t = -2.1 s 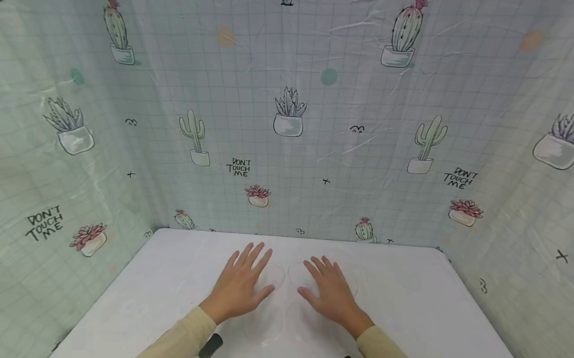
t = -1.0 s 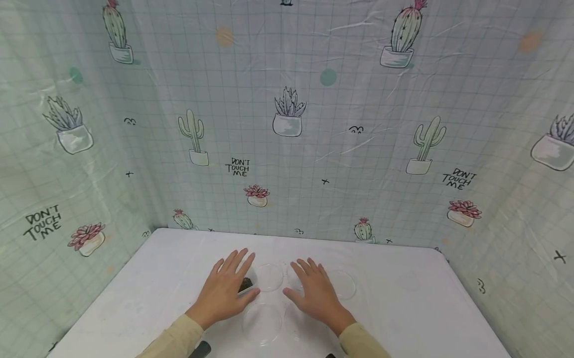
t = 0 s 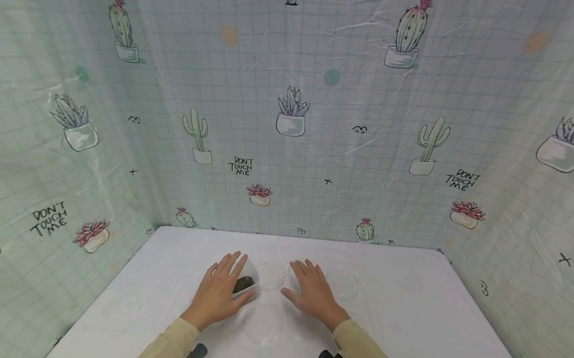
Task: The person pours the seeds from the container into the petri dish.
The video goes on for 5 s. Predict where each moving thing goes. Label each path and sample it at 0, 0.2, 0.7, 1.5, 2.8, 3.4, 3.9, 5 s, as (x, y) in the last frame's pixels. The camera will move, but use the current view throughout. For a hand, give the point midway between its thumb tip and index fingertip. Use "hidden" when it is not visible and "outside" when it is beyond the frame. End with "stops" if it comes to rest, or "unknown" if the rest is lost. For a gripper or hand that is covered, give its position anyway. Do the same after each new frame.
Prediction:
translucent square plastic seed container: (241, 278) (241, 278) (241, 278) (241, 278) (243, 279) (239, 275) (239, 271) (247, 265)

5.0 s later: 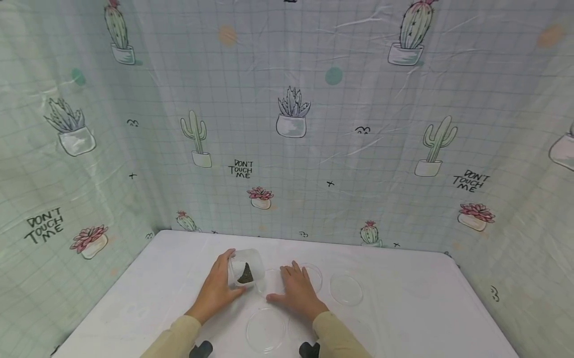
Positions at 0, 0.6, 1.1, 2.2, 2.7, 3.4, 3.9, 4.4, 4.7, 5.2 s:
translucent square plastic seed container: (247, 271) (250, 268) (254, 268) (258, 269) (260, 270) (261, 270) (263, 271) stops
left hand: (237, 270) (242, 268) (244, 267) (251, 266) (254, 266) (257, 265) (258, 265) stops

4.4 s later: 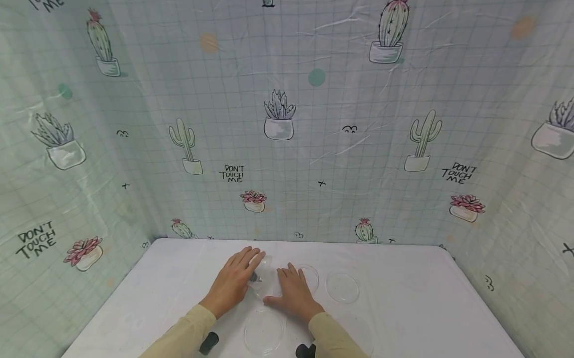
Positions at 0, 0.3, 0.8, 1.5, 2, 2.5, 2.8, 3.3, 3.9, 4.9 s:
translucent square plastic seed container: (258, 272) (260, 273) (261, 272) (261, 271) (261, 271) (255, 271) (252, 270) (242, 271) (232, 273) (224, 279)
left hand: (254, 268) (255, 267) (256, 266) (256, 266) (255, 265) (246, 268) (241, 269) (233, 271) (225, 274) (216, 278)

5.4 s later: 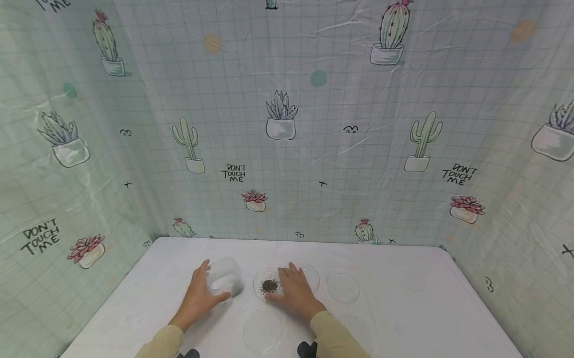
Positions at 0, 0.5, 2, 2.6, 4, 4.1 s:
left hand: (216, 277) (216, 276) (240, 294) (253, 313) (264, 331) (264, 331)

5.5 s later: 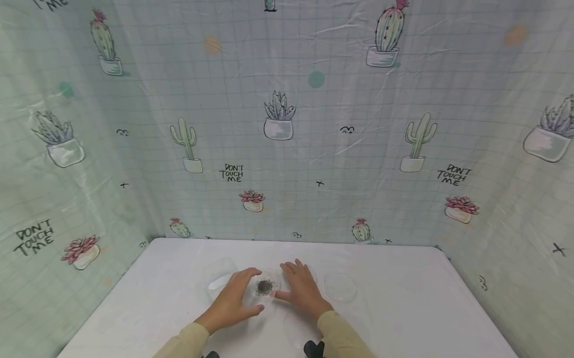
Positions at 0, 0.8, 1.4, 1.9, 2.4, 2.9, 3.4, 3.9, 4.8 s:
left hand: (260, 290) (269, 289) (269, 286) (269, 285) (269, 285) (269, 277) (258, 273) (248, 272) (231, 272)
right hand: (275, 280) (289, 278) (297, 277) (301, 280) stops

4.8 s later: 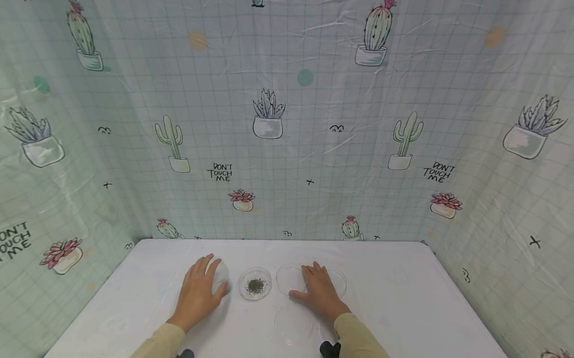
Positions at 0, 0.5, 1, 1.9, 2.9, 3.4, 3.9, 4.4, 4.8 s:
translucent square plastic seed container: (212, 279) (212, 279) (212, 278) (213, 277) (226, 267) (235, 265) (243, 265) (250, 265) (254, 265)
left hand: (220, 272) (216, 275) (209, 275) (203, 276) (218, 269) (228, 267) (236, 266) (242, 265) (246, 266)

